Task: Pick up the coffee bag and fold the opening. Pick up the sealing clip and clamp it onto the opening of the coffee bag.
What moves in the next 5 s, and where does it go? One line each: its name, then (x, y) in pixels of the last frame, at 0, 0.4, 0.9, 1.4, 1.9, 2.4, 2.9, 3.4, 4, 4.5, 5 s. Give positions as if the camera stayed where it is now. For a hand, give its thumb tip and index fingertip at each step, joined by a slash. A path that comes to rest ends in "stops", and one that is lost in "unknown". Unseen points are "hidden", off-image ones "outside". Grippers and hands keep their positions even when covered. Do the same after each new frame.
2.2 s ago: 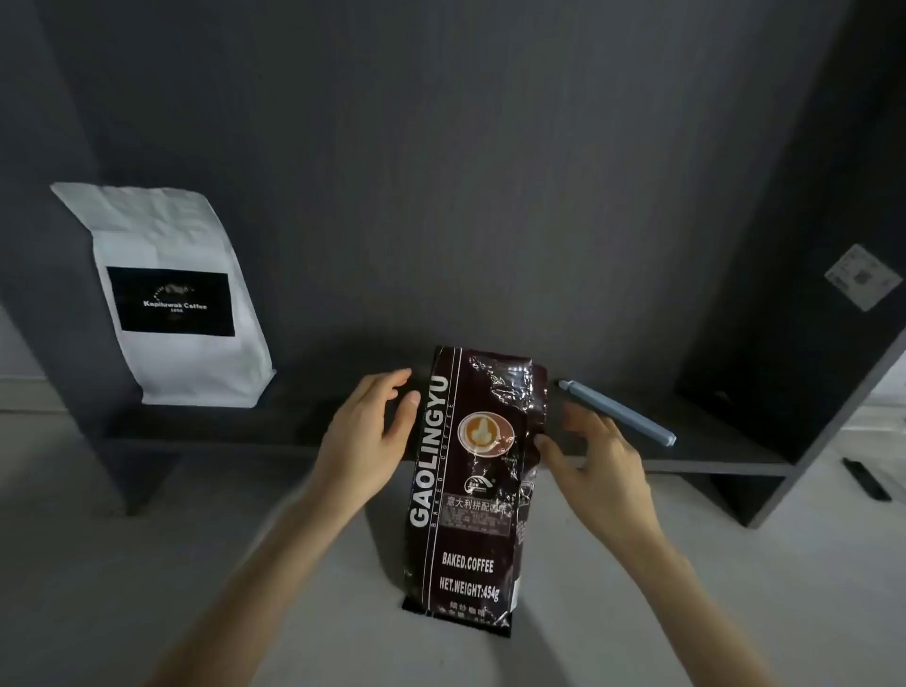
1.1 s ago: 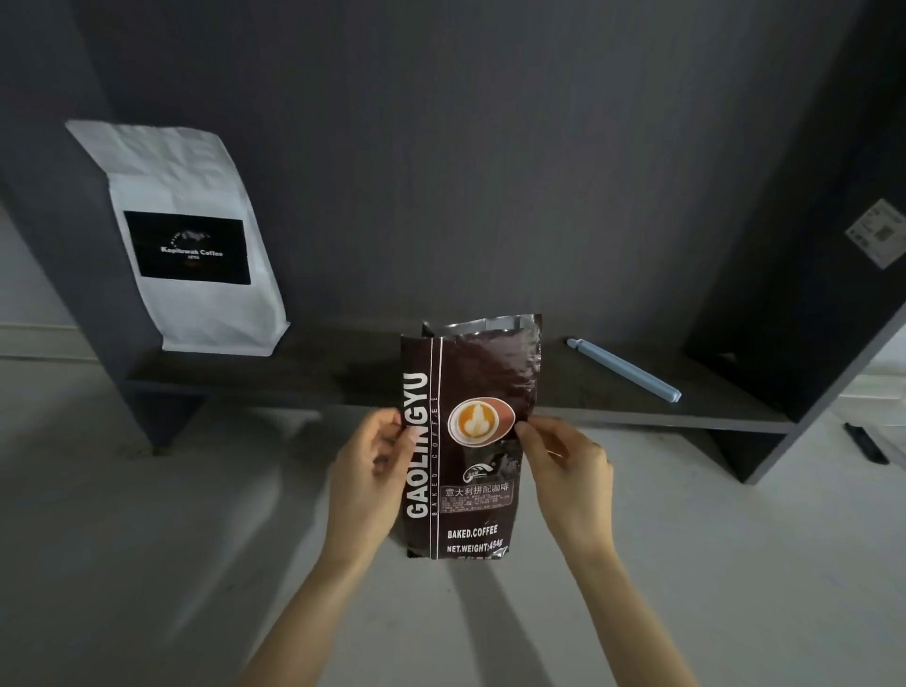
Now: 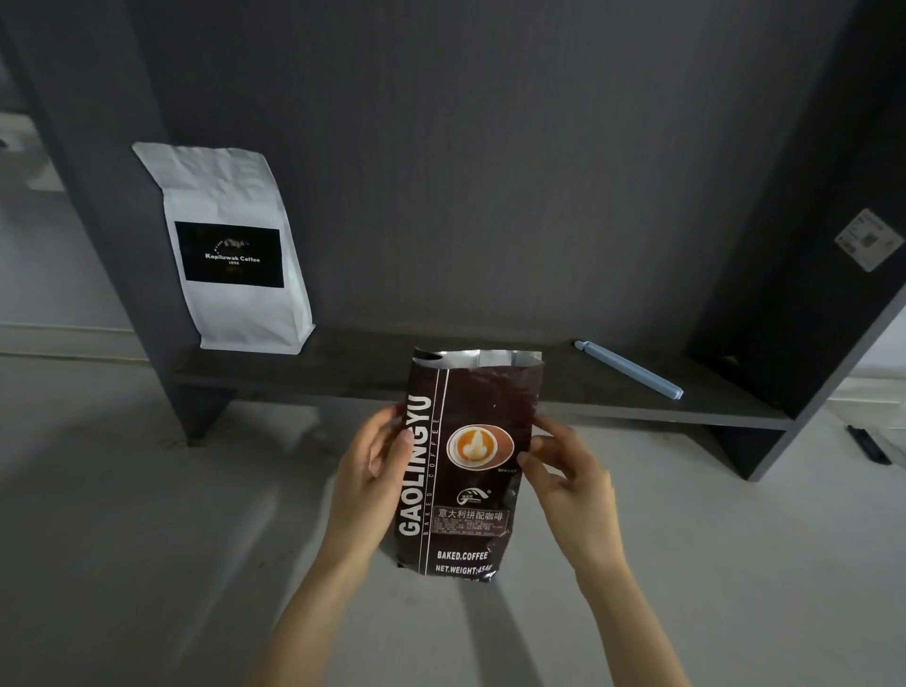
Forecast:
brown coffee bag: (466, 467) (465, 491) (464, 504) (463, 499) (465, 495) (461, 490) (460, 483) (458, 483) (462, 488) (462, 497) (460, 503)
light blue sealing clip: (630, 370) (630, 370) (630, 370) (630, 370) (630, 370) (630, 370) (626, 365) (607, 377) (547, 361) (497, 436) (494, 482)
left hand: (412, 428)/(411, 400) (419, 434)/(418, 423) (399, 442)/(417, 450) (437, 482)/(423, 409) (435, 471)/(431, 448) (433, 458)/(427, 443) (428, 450)/(424, 437) (426, 455)/(422, 442) (433, 460)/(433, 434) (427, 473)/(435, 446) (418, 447)/(442, 447)
right hand: (521, 451)/(525, 417) (531, 442)/(529, 437) (545, 461)/(523, 465) (511, 483)/(528, 418) (511, 470)/(520, 447) (516, 454)/(519, 429) (631, 381)/(643, 352) (635, 384)/(629, 370) (573, 388)/(569, 373) (525, 469)/(515, 446) (513, 501)/(502, 473)

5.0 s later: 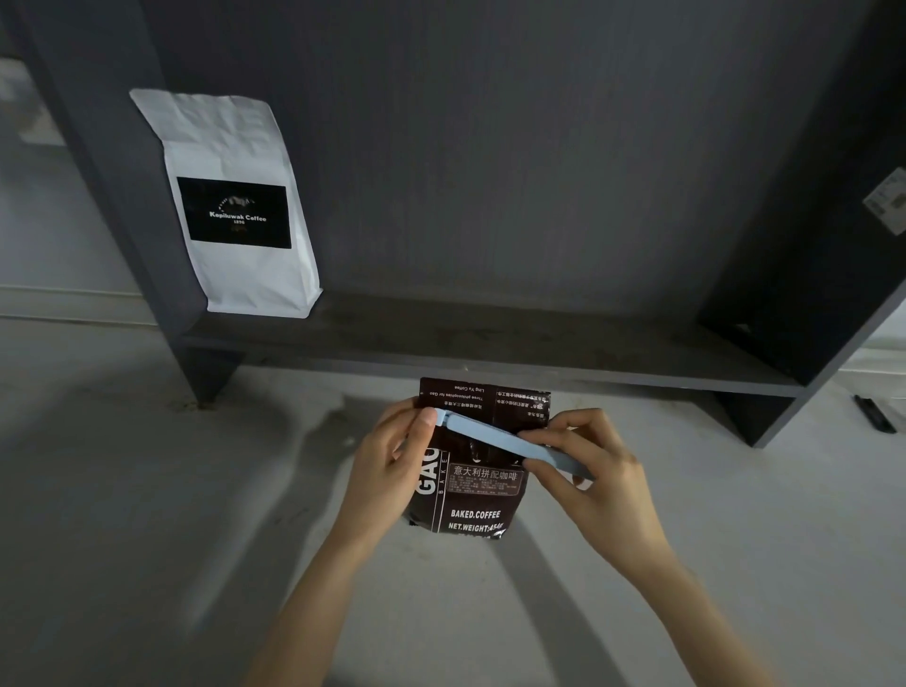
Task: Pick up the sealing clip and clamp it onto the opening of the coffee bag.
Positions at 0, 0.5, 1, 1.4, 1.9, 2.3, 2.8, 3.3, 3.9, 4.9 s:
brown coffee bag: (477, 460) (475, 458) (475, 455) (477, 456) (477, 458) (473, 459) (475, 464) (475, 467) (469, 472) (469, 478)
light blue sealing clip: (510, 442) (510, 445) (514, 448) (532, 416) (503, 407) (481, 403) (482, 407) stops
left hand: (433, 407)/(458, 407) (430, 403)/(449, 402) (428, 401)/(448, 400) (432, 405)/(435, 392) (430, 422)/(427, 400) (429, 428)/(423, 402) (434, 433)/(416, 390) (433, 415)/(436, 390) (438, 416)/(437, 385) (439, 413)/(438, 401)
right hand: (528, 460)/(517, 433) (531, 469)/(521, 438) (579, 481)/(556, 462) (605, 439)/(588, 423) (558, 413)/(551, 385) (541, 405)/(532, 380) (542, 410)/(538, 394) (528, 403)/(521, 370) (447, 405)/(442, 372) (452, 406)/(442, 388)

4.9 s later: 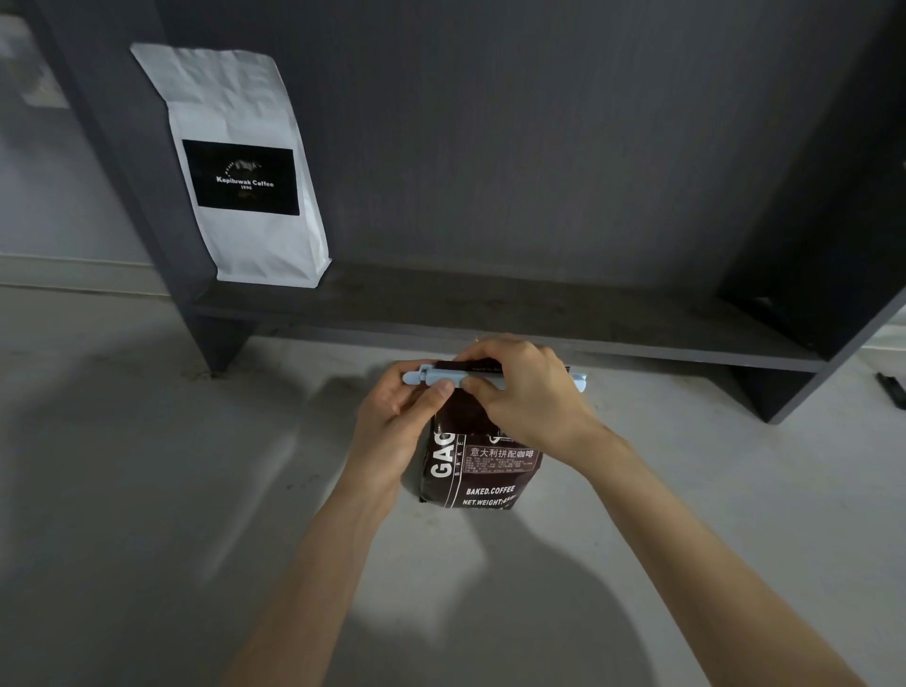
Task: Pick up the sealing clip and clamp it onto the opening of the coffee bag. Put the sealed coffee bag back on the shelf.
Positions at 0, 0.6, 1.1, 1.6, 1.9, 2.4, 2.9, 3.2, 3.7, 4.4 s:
brown coffee bag: (478, 445) (475, 448) (474, 450) (480, 447) (481, 437) (484, 426) (480, 421) (469, 408) (403, 235) (378, 216)
light blue sealing clip: (493, 380) (491, 382) (491, 383) (492, 382) (489, 375) (487, 360) (483, 351) (471, 335) (398, 149) (376, 146)
left hand: (449, 381)/(448, 368) (443, 380)/(445, 366) (438, 381)/(447, 370) (440, 381)/(448, 370) (443, 391)/(449, 363) (448, 436)/(432, 366) (451, 462)/(449, 420) (424, 445)/(428, 400) (360, 275)/(355, 232) (344, 243)/(349, 232)
right hand: (462, 374)/(452, 356) (462, 375)/(452, 357) (462, 377)/(452, 359) (458, 373)/(452, 354) (469, 373)/(468, 332) (528, 435)/(542, 388) (520, 459)/(520, 415) (510, 437)/(509, 392) (447, 272)/(447, 235) (417, 241)/(414, 221)

